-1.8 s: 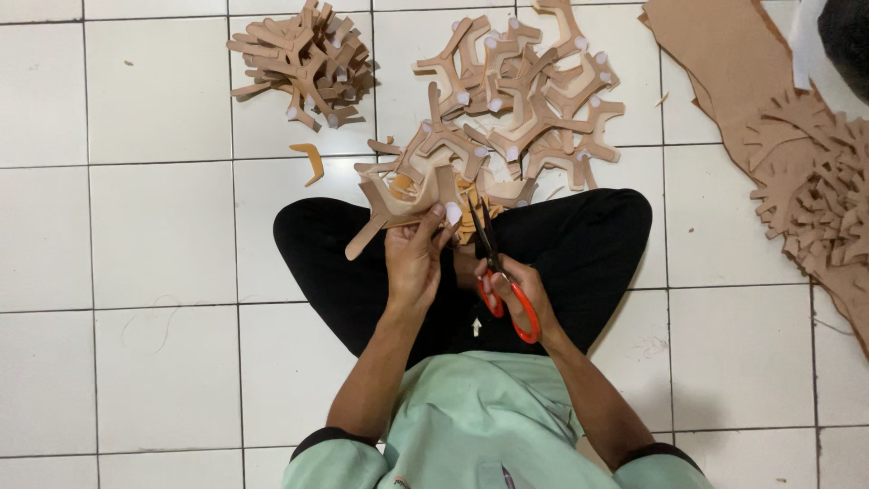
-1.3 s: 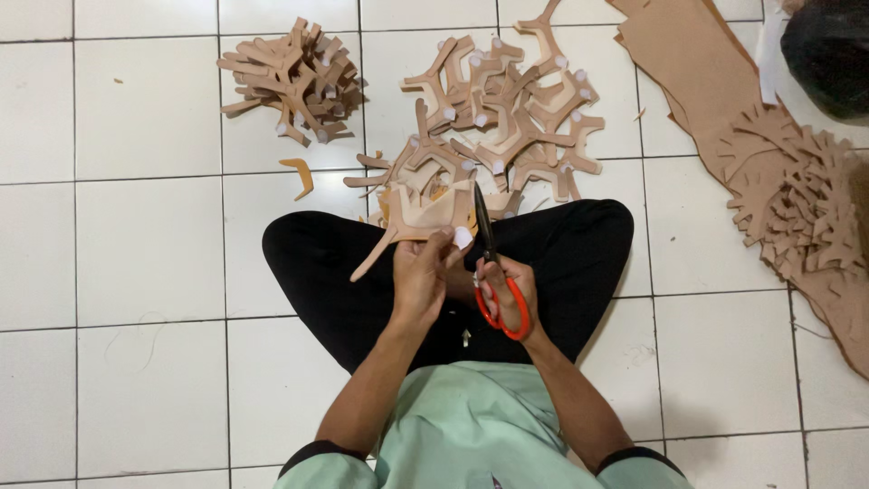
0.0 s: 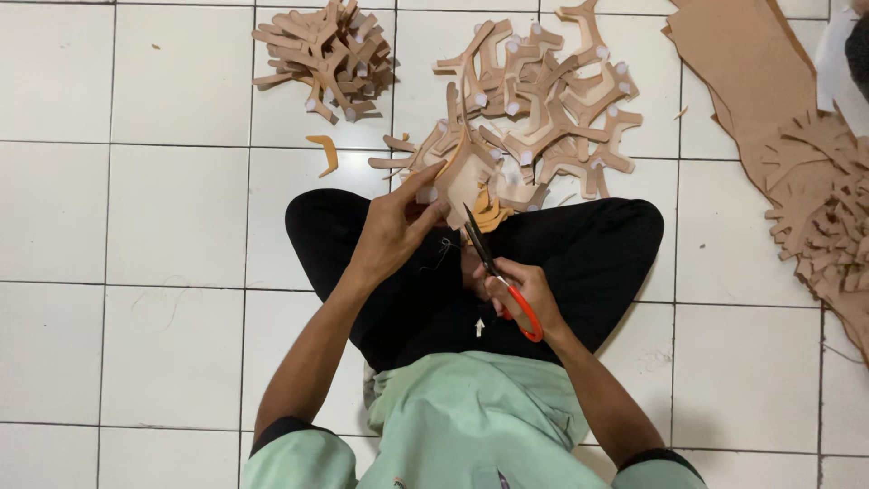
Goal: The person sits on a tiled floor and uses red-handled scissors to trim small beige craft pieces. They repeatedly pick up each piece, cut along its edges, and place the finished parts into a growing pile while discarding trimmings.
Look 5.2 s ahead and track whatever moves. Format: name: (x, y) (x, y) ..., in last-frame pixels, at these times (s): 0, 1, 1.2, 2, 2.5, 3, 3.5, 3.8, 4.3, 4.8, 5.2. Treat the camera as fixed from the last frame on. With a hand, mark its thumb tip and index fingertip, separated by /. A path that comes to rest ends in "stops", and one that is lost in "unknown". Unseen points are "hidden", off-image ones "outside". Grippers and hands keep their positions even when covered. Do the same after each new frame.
red-handled scissors: (497, 276) (506, 290) (504, 291) (511, 288) (511, 290) (510, 293) (511, 291) (512, 278) (512, 267) (505, 258) (528, 222)
beige branched strap piece: (458, 166) (472, 182) (467, 180) (471, 190) (470, 200) (469, 208) (468, 215) (494, 233) (455, 217) (428, 215) (472, 208)
left hand: (442, 207)/(441, 167) (455, 215)/(458, 193) (452, 212)/(453, 192) (471, 221)/(467, 189) (476, 230)/(466, 195) (463, 214)/(466, 204) (453, 211)/(448, 196) (480, 229)/(474, 221) (441, 198)/(451, 196) (446, 205)/(444, 196) (479, 230)/(470, 215)
right hand: (487, 278)/(478, 277) (499, 296)/(494, 308) (500, 298)/(491, 305) (507, 287)/(497, 298) (505, 285)/(498, 300) (506, 290)/(495, 299) (505, 290)/(497, 303) (513, 273)/(493, 271) (510, 264)/(500, 276) (500, 263)/(499, 279) (498, 229)/(503, 220)

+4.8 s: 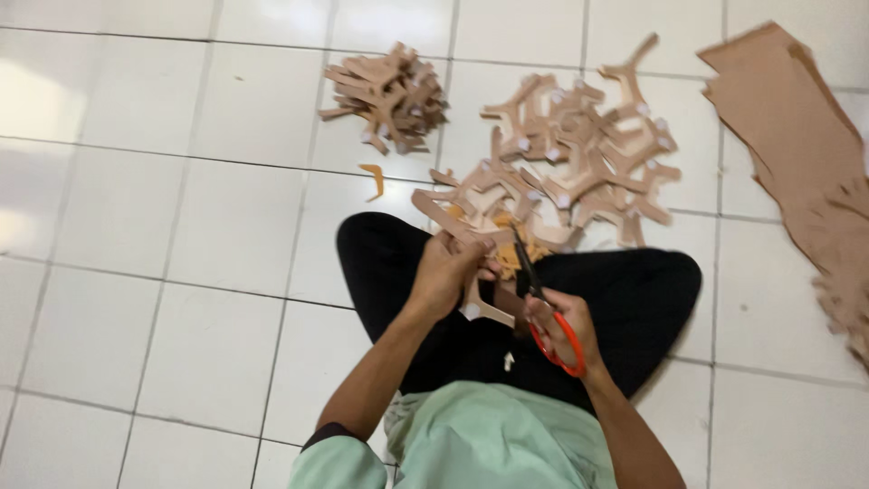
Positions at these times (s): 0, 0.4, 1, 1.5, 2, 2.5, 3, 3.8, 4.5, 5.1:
red-handled scissors: (538, 296) (562, 263) (572, 265) (539, 304) (540, 322) (541, 326) (551, 313) (575, 255) (566, 252) (555, 246)
beige branched strap piece: (466, 247) (509, 244) (528, 241) (477, 220) (485, 233) (491, 257) (434, 212) (386, 74) stops
orange V-shaped scrap: (376, 178) (376, 178) (376, 178) (376, 178) (376, 178) (376, 178) hidden hidden (409, 202) (406, 206)
left hand: (486, 240)/(483, 231) (515, 265)/(507, 251) (524, 263)/(511, 244) (485, 244)/(472, 221) (495, 262)/(482, 235) (491, 258)/(489, 239) (432, 217)/(418, 189) (399, 165)/(384, 158) (431, 165)/(404, 128) (455, 182)/(447, 162)
right hand: (533, 300)/(530, 316) (532, 267)/(538, 259) (542, 267)/(550, 259) (536, 312)/(525, 313) (528, 331)/(531, 337) (533, 332)/(525, 337) (551, 316)/(536, 327) (579, 244)/(561, 260) (561, 238)/(551, 253) (550, 237)/(544, 259)

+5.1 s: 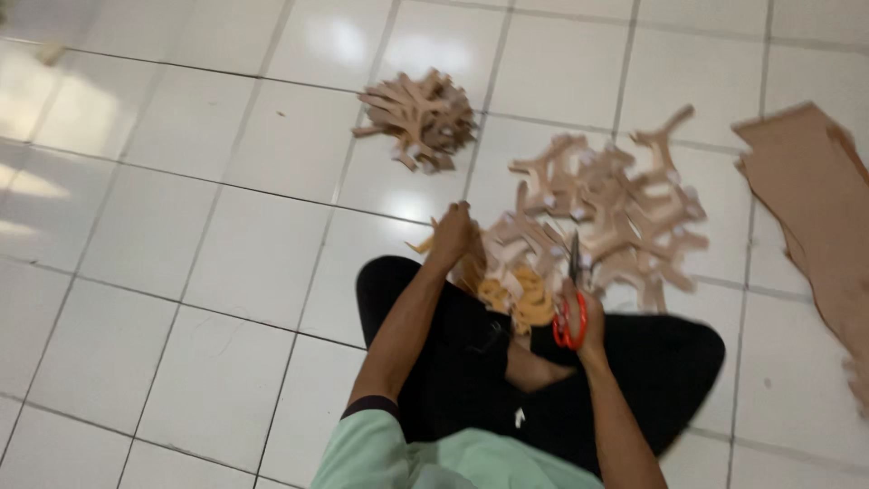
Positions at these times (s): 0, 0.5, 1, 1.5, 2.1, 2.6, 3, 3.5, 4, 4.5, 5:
red-handled scissors: (572, 292) (605, 286) (627, 293) (618, 291) (616, 293) (626, 283) (624, 274) (606, 321) (568, 362) (645, 303) (566, 347)
beige branched strap piece: (659, 213) (659, 213) (659, 213) (659, 213) (648, 221) (636, 205) (610, 273) (585, 288) (575, 302) (604, 307) (545, 307)
orange V-shaped scrap: (429, 242) (448, 238) stops
beige branched strap piece: (614, 231) (614, 231) (620, 240) (609, 212) (624, 206) stops
left hand: (477, 219)/(470, 199) (506, 250)/(508, 243) (600, 246)/(609, 230) (567, 207)/(556, 205) (619, 236)/(616, 219) (580, 206)/(566, 208) (570, 305)/(571, 307) (546, 277)/(540, 276) (535, 286)/(533, 280) (535, 309)/(526, 270) (518, 289)/(517, 271)
right hand: (568, 283)/(560, 304) (602, 272)/(589, 285) (660, 288)/(620, 283) (648, 285)/(612, 282) (646, 288)/(607, 282) (630, 266)/(619, 267) (593, 264)/(609, 269) (578, 308)/(597, 300) (592, 351)/(545, 374) (610, 293)/(619, 286) (539, 352)/(573, 332)

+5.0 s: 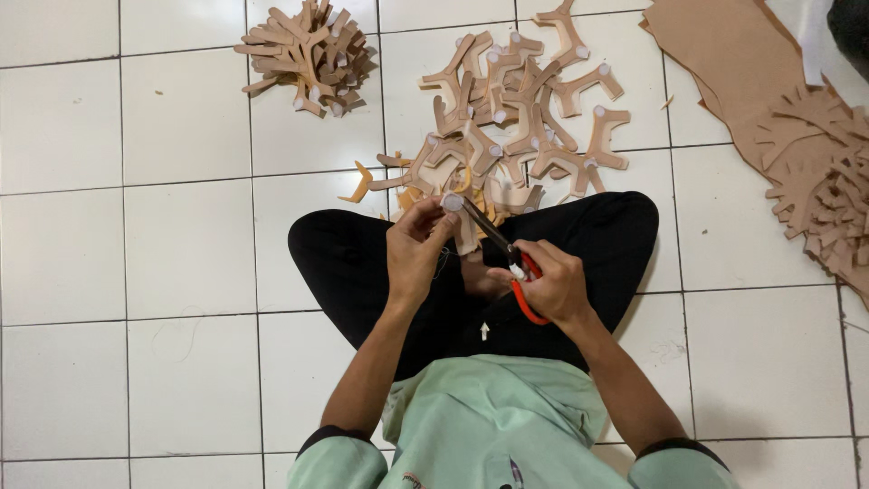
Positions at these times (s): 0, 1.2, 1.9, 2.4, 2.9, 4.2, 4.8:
red-handled scissors: (515, 261) (525, 249) (508, 288) (539, 216) (512, 249) (527, 274) (508, 252)
beige branched strap piece: (463, 224) (472, 185) (430, 176) (495, 228) (488, 224) (473, 242) (429, 238)
left hand: (453, 217)/(449, 200) (481, 222)/(482, 222) (455, 214)/(455, 214) (495, 264)/(495, 263) (489, 223)/(488, 213) (463, 221)/(460, 216) (471, 222)/(467, 207)
right hand: (491, 273)/(518, 244) (498, 241)/(514, 230) (520, 279)/(498, 301) (504, 225)/(511, 213) (497, 232)/(516, 219) (537, 266)/(512, 285) (492, 253)/(513, 228)

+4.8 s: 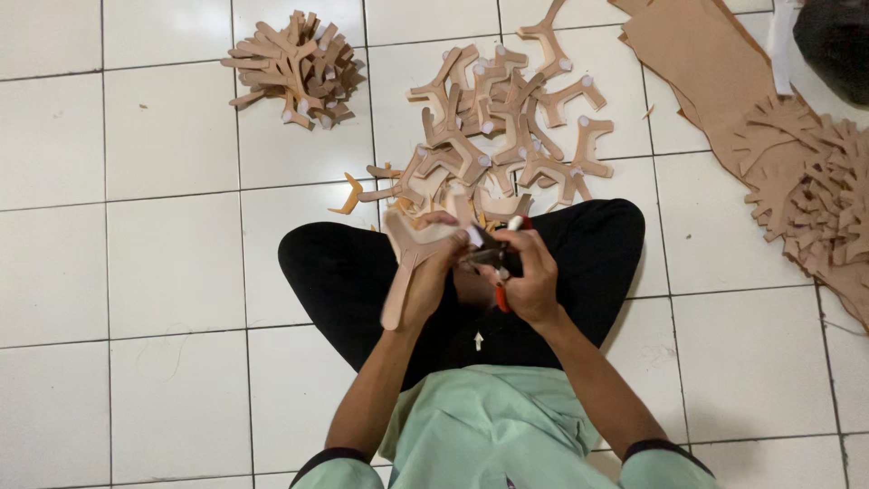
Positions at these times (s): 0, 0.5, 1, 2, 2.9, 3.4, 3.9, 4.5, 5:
red-handled scissors: (497, 261) (491, 293) (496, 296) (496, 290) (481, 290) (486, 296) (483, 297) (490, 287) (493, 290)
beige branched strap piece: (418, 249) (387, 241) (393, 242) (392, 218) (434, 195) (439, 207) (439, 198) stops
left hand: (460, 232)/(455, 217) (434, 235)/(424, 205) (436, 233)/(433, 207) (421, 240)/(437, 228) (430, 232)/(424, 205) (424, 227)/(429, 213) (425, 231)/(425, 210) (441, 240)/(436, 227) (443, 225)/(436, 203)
right hand: (481, 263)/(501, 237) (496, 297)/(481, 306) (493, 303)/(483, 310) (494, 294)/(484, 302) (475, 297)/(466, 300) (478, 299)/(479, 314) (479, 303)/(475, 312) (483, 286)/(475, 291) (487, 291)/(481, 303)

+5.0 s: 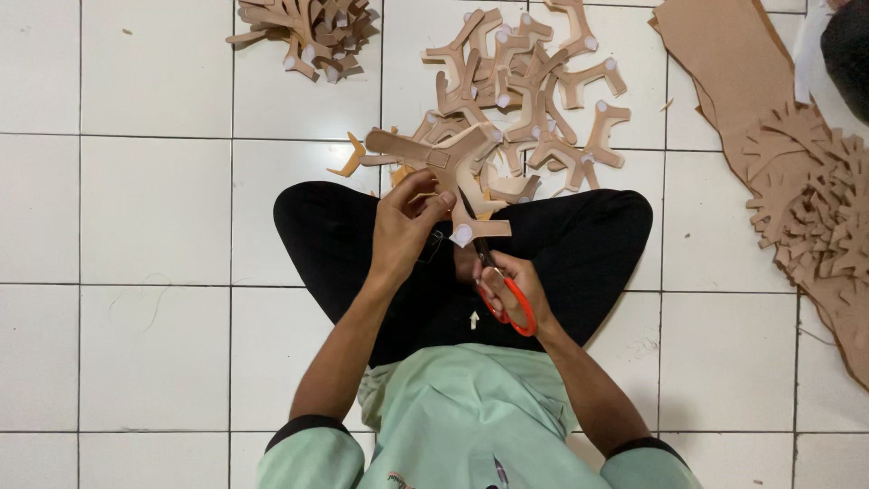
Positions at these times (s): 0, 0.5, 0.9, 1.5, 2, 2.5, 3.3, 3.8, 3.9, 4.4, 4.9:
red-handled scissors: (492, 269) (493, 273) (495, 279) (495, 272) (491, 259) (492, 202) (499, 230) (501, 248) (501, 248) (498, 258) (514, 248)
beige branched strap piece: (451, 170) (454, 185) (454, 195) (455, 203) (464, 195) (477, 161) (484, 190) (490, 213) (490, 213) (433, 206) (415, 193)
left hand: (449, 196)/(444, 173) (461, 212)/(451, 189) (444, 194)/(437, 174) (443, 196)/(434, 185) (451, 194)/(442, 182) (466, 162)/(464, 146) (471, 181)/(468, 175) (481, 200)/(479, 198) (478, 203)/(478, 200) (442, 190)/(444, 195) (438, 198)/(429, 180)
right hand: (487, 270)/(477, 280) (492, 269)/(485, 287) (490, 274)/(484, 290) (488, 273)/(481, 284) (490, 263)/(478, 267) (493, 193)/(474, 211) (509, 230)/(479, 235) (507, 249)/(481, 254) (505, 249)/(484, 258) (491, 263)/(481, 263) (506, 249)/(501, 265)

